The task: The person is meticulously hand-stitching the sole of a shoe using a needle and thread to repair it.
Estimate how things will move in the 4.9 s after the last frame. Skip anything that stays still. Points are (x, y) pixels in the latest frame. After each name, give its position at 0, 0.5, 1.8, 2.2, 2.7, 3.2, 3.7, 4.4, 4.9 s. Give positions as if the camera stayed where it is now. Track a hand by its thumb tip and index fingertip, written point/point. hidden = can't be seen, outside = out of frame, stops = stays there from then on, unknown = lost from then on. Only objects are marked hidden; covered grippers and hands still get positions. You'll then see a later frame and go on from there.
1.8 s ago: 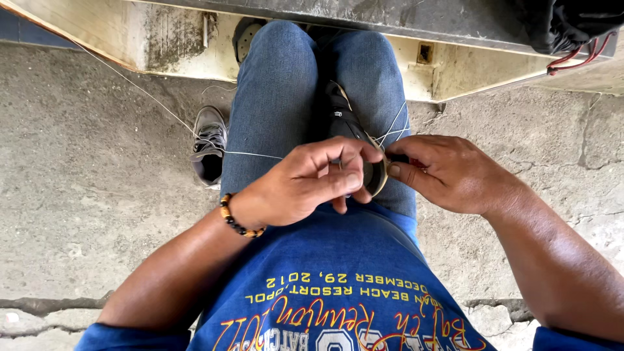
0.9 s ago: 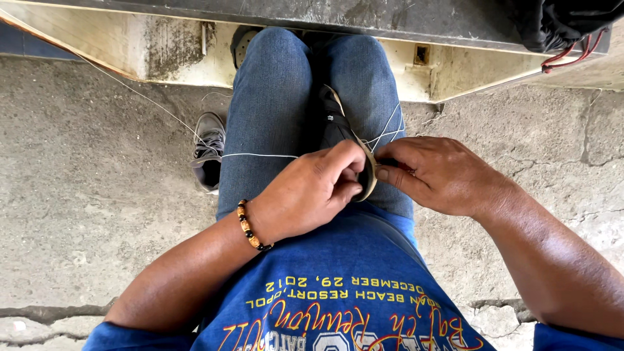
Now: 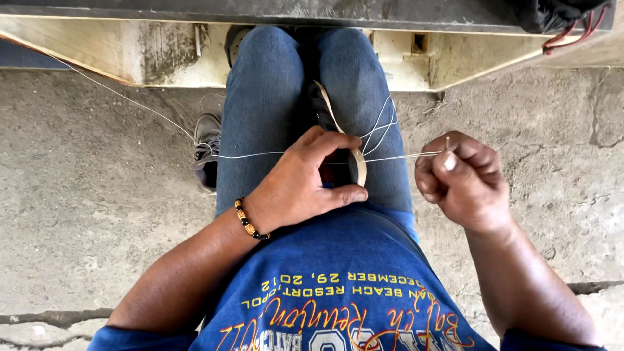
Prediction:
black sandal with tan sole: (340, 135) (334, 135) (328, 140) (327, 140) (331, 142) stops
stitching awl with black and red handle: (449, 154) (375, 162) (378, 155) (461, 183) (423, 171) (397, 163) (379, 156) (397, 157) (378, 158)
white stitching thread: (390, 158) (306, 149) (353, 151) (374, 157) (442, 151) (379, 142) (351, 156) (362, 155) (350, 145)
left hand: (365, 193)/(361, 138) (239, 133)/(246, 105) (311, 167)/(325, 156) (324, 166)/(317, 128) (472, 164)/(481, 143) (319, 163)/(324, 146) (312, 172)/(312, 165) (328, 199)/(313, 194) (321, 171)/(321, 160)
right hand: (440, 155)/(428, 160) (340, 181)/(364, 163) (368, 162)/(358, 149) (476, 186)/(438, 165) (379, 164)/(380, 152) (596, 81)/(573, 87) (354, 161)/(350, 150) (371, 158)/(369, 153) (357, 162)/(346, 132)

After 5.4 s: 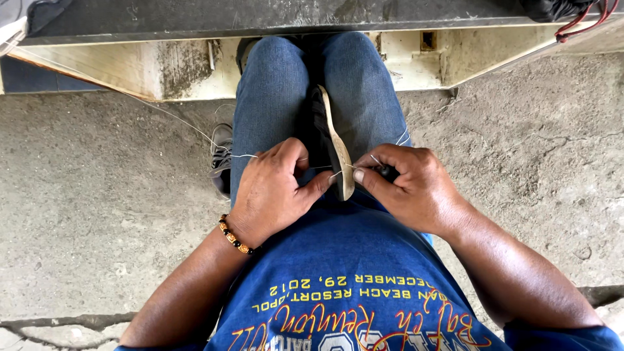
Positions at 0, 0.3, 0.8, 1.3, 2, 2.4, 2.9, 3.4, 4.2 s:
black sandal with tan sole: (334, 143) (335, 144) (336, 141) (340, 142) (359, 138) (353, 141) (342, 152) (331, 151) (340, 169)
stitching awl with black and red handle: (387, 172) (384, 174) (427, 146) (404, 166) (430, 155) (418, 168) (394, 194) (415, 165) (428, 168)
white stitching thread: (351, 167) (350, 169) (365, 150) (368, 154) (380, 153) (371, 158) (398, 151) (364, 151) (376, 148)
left hand: (331, 175)/(302, 167) (334, 177)/(288, 170) (262, 130)/(252, 127) (338, 185)/(324, 152) (356, 191)/(365, 162) (357, 184)/(358, 161) (346, 177)/(343, 173) (323, 163)/(322, 149) (367, 115)/(388, 37)
right hand: (356, 172)/(356, 167) (356, 170)/(355, 169) (401, 136)/(399, 120) (360, 190)/(370, 138) (396, 168)/(395, 142) (380, 183)/(386, 141) (359, 205)/(366, 157) (385, 169)/(380, 146) (436, 159)/(412, 156)

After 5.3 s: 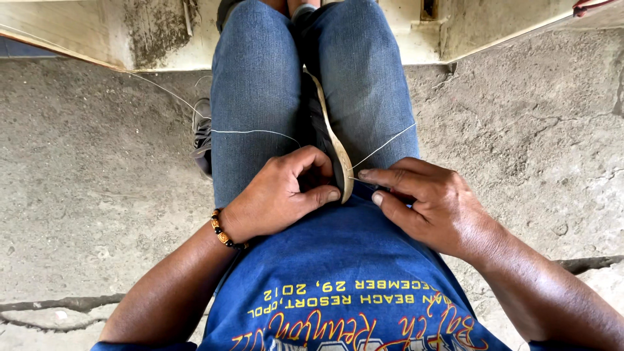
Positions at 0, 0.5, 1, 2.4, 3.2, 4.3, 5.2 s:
stitching awl with black and red handle: (395, 193) (394, 193) (386, 190) (384, 158) (376, 164) (382, 149) (410, 163)
white stitching thread: (375, 152) (375, 152) (375, 152) (251, 148) (356, 144) (349, 145) (365, 152)
left hand: (337, 192)/(331, 173) (336, 191)/(329, 173) (342, 194)/(335, 181) (337, 172)/(342, 166) (327, 161)/(321, 143) (291, 165)/(297, 145) (313, 160)/(317, 138)
right hand: (377, 195)/(363, 178) (378, 193)/(364, 179) (376, 186)/(359, 179) (367, 157)/(378, 153) (335, 190)/(362, 156) (368, 150)/(360, 136) (406, 171)/(391, 164)

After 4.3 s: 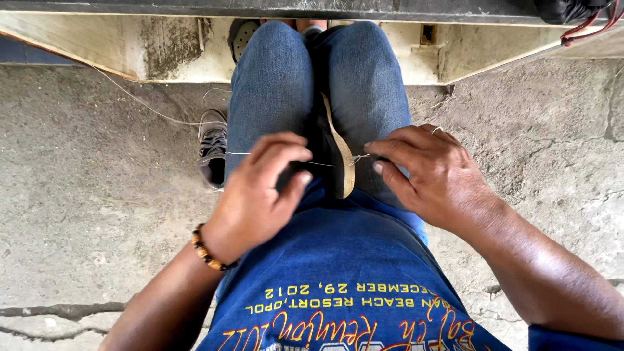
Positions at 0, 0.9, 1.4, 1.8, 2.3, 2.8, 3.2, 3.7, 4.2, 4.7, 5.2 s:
stitching awl with black and red handle: (390, 162) (418, 177) (422, 170) (584, 155) (432, 160) (505, 88) (387, 158) (389, 163) (384, 164) (395, 176) (391, 178)
white stitching thread: (359, 157) (374, 165) (431, 117) (405, 157) (547, 65) (393, 144) (365, 149) (353, 157) (350, 160) (367, 164) (362, 174)
left hand: (303, 174)/(310, 155) (325, 170)/(329, 149) (439, 135)/(460, 119) (372, 176)/(384, 136) (591, 106)/(574, 93) (321, 146)/(329, 131) (327, 194)/(292, 201) (328, 164)/(314, 153) (333, 163)/(287, 158) (308, 167)/(306, 152) (333, 176)/(329, 166)
right hand: (376, 162)/(369, 149) (413, 184)/(399, 177) (390, 172)/(401, 171) (535, 169)/(531, 147) (400, 159)/(403, 162) (472, 83)/(470, 70) (366, 164)/(357, 134) (358, 162)/(358, 159) (354, 164)/(353, 162) (374, 188)/(361, 159) (372, 181)/(355, 160)

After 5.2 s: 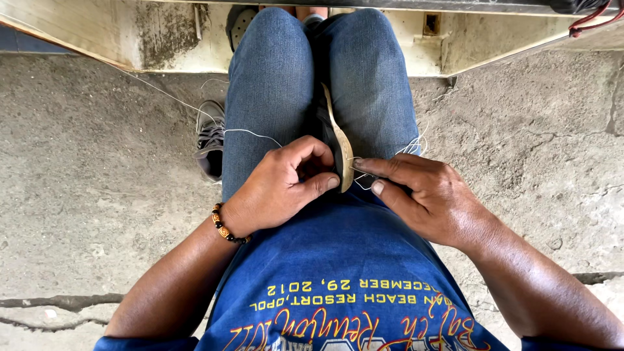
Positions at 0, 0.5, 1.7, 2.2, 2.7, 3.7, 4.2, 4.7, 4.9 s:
stitching awl with black and red handle: (396, 182) (395, 181) (388, 160) (388, 159) (388, 157) (382, 163) (395, 149) (403, 157) (400, 161)
white stitching thread: (363, 177) (363, 177) (247, 146) (245, 157) (260, 149) (315, 139) (366, 140) (372, 153) (371, 155)
left hand: (335, 179)/(331, 169) (349, 177)/(343, 167) (337, 163)/(344, 155) (337, 164)/(345, 158) (343, 168)/(350, 144) (244, 126)/(254, 109) (302, 156)/(310, 129) (334, 168)/(340, 148) (336, 168)/(342, 148)
right hand: (376, 185)/(358, 163) (384, 181)/(365, 161) (371, 159)/(382, 156) (374, 155)/(376, 153) (366, 157)/(387, 157) (351, 172)/(375, 155) (378, 146)/(374, 132) (390, 155)/(384, 143) (383, 160)/(379, 148)

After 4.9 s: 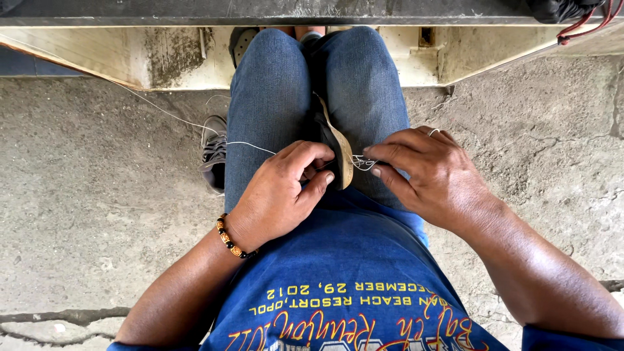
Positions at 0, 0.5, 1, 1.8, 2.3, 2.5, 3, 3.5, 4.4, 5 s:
black sandal with tan sole: (335, 141) (338, 146) (356, 184) (346, 168) (340, 151) (338, 144) stops
stitching awl with black and red handle: (390, 166) (468, 221) (469, 208) (557, 218) (428, 181) (574, 181) (431, 153) (465, 132) (386, 173) (395, 151)
white stitching thread: (363, 162) (389, 180) (419, 201) (422, 189) (492, 128) (430, 184) (371, 139) (371, 150) (349, 165) (361, 144)
left hand: (330, 175)/(335, 156) (356, 171)/(364, 155) (418, 179)/(413, 177) (382, 182)/(392, 158) (540, 189)/(565, 140) (393, 120)/(405, 85) (318, 180)/(309, 181) (321, 185)/(309, 189) (329, 172)/(293, 161) (325, 152)/(294, 146)
right hand: (374, 166)/(370, 154) (443, 261)/(430, 196) (422, 233)/(439, 151) (494, 216)/(498, 195) (397, 192)/(394, 188) (531, 189)/(534, 159) (406, 154)/(402, 127) (455, 130)/(448, 109) (355, 169)/(352, 163) (358, 155)/(366, 117)

